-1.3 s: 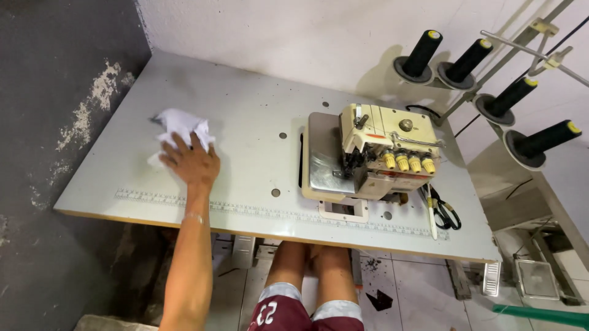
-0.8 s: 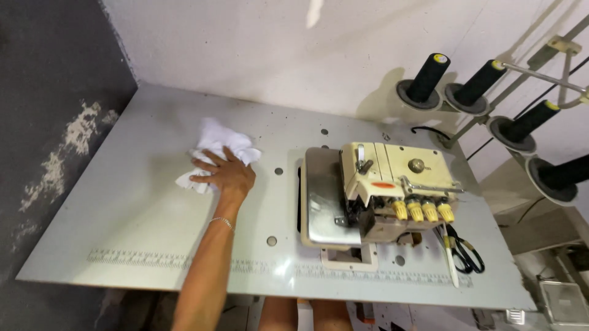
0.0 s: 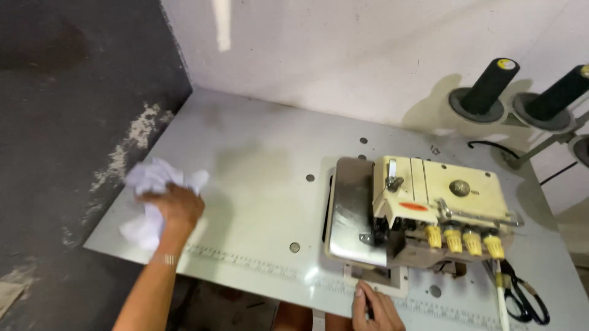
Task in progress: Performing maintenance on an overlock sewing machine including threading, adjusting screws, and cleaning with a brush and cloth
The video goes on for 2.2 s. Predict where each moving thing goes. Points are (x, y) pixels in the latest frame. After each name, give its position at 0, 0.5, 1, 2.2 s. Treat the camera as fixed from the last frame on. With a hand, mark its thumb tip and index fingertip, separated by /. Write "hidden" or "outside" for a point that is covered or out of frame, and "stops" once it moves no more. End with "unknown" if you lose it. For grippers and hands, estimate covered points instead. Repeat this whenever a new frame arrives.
white cloth: (158, 195) (288, 253) (185, 267) (206, 197)
left hand: (194, 193)/(180, 213) (306, 293)/(311, 262) (171, 249)/(177, 228) (227, 225)/(226, 201)
right hand: (358, 291)/(357, 284) (368, 308)/(364, 298) (389, 304)/(384, 295) (368, 289)/(365, 291)

